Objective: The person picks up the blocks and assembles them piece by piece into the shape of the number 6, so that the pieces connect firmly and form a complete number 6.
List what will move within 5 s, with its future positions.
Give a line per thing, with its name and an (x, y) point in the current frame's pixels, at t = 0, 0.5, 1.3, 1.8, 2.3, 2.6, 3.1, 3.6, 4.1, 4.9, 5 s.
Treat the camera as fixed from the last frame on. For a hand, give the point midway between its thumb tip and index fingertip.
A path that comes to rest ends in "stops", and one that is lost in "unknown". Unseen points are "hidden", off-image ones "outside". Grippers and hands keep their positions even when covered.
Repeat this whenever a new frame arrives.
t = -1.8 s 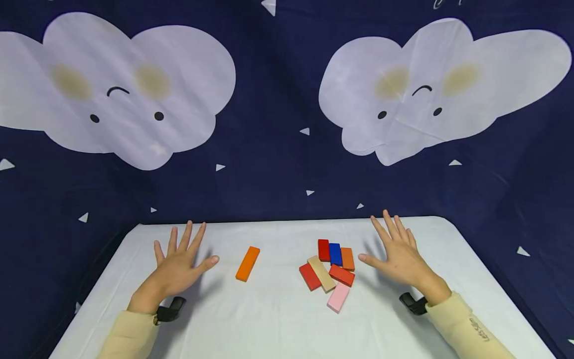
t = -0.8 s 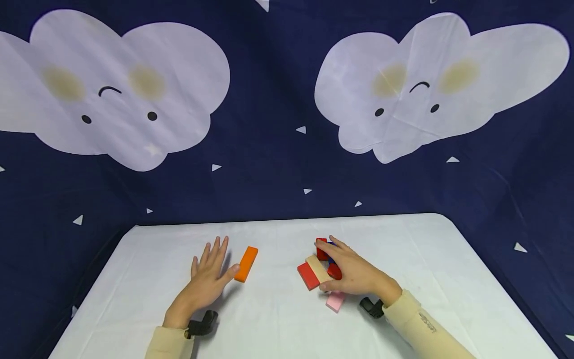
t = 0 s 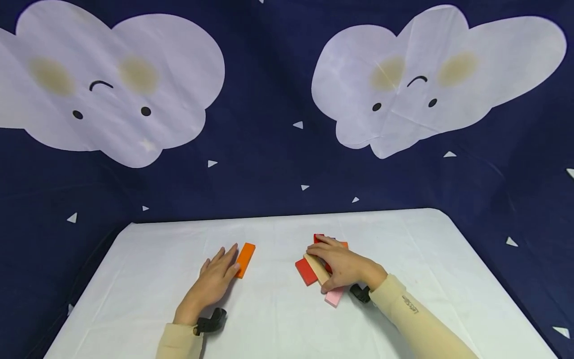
long natural wood block: (317, 269) (317, 270) (305, 256) (296, 249) (286, 244) (279, 238) (273, 231) (265, 228) (262, 228) stops
right hand: (316, 272) (315, 270) (303, 256) (293, 249) (284, 242) (277, 237) (271, 230) (264, 227) (263, 227) (259, 229) (258, 230)

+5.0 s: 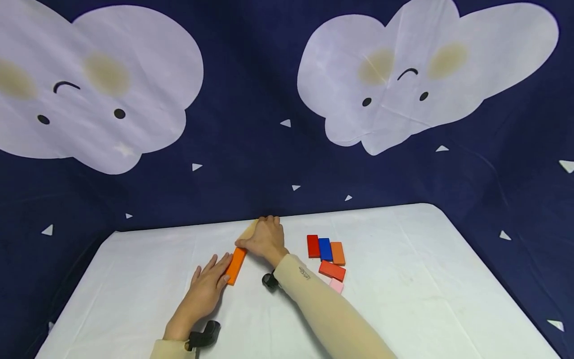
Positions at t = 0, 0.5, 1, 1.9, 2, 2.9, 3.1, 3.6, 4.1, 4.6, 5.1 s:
light red rectangular block: (296, 280) (296, 280) (296, 280) (296, 280) (296, 280) (296, 280) (296, 280) (296, 280) (295, 278) (292, 278) (280, 280)
right hand: (249, 234) (249, 232) (253, 233) (281, 221) (284, 224) (302, 254) (300, 262) (299, 273) (296, 277) (294, 279) (281, 280)

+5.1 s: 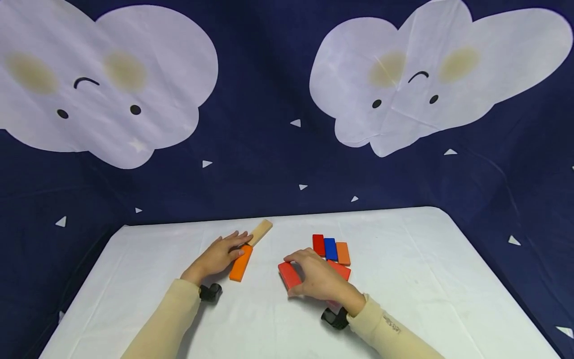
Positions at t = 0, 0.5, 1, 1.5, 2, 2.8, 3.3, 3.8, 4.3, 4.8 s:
light red rectangular block: (290, 276) (272, 282) (256, 291) (244, 296) (237, 295) stops
right hand: (287, 278) (268, 284) (252, 293) (241, 300) (235, 299) (233, 300) (234, 297) (233, 299) (250, 284) (280, 262)

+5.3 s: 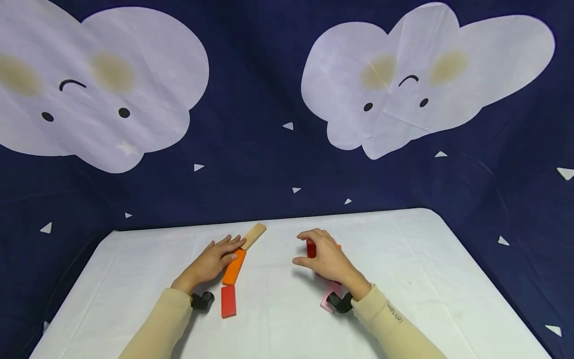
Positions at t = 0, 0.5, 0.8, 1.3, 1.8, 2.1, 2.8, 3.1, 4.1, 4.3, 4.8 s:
dark red rectangular block: (311, 248) (311, 248) (311, 248) (312, 247) (312, 247) (311, 246) (291, 258) (282, 269) (264, 299) (260, 307) (253, 323)
right hand: (296, 250) (309, 242) (312, 240) (310, 246) (311, 249) (309, 247) (289, 259) (279, 270) (259, 302) (255, 309) (247, 328)

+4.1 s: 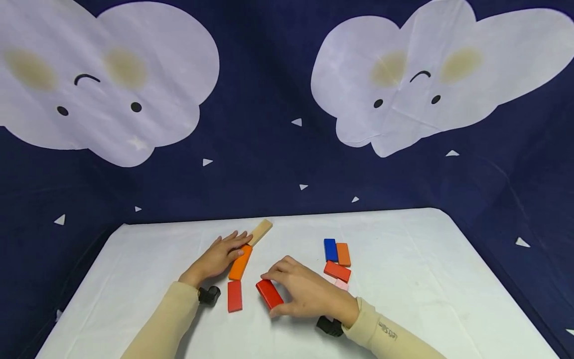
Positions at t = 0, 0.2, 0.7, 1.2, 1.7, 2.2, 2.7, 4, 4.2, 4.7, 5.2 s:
dark red rectangular block: (270, 295) (266, 302) (259, 318) (251, 330) (250, 332) (248, 331) (245, 326) stops
right hand: (265, 298) (261, 305) (254, 323) (246, 334) (246, 339) (249, 337) (246, 333) (295, 272) (305, 261) (323, 244) (328, 244)

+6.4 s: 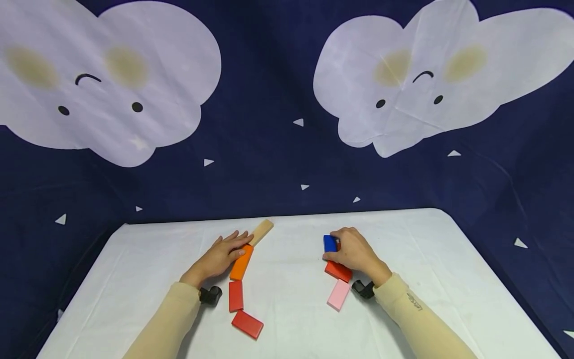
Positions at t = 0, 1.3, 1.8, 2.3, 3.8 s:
blue rectangular block: (330, 244) (302, 276) (293, 294) (284, 319) (278, 328)
right hand: (328, 246) (299, 278) (290, 297) (281, 323) (284, 328)

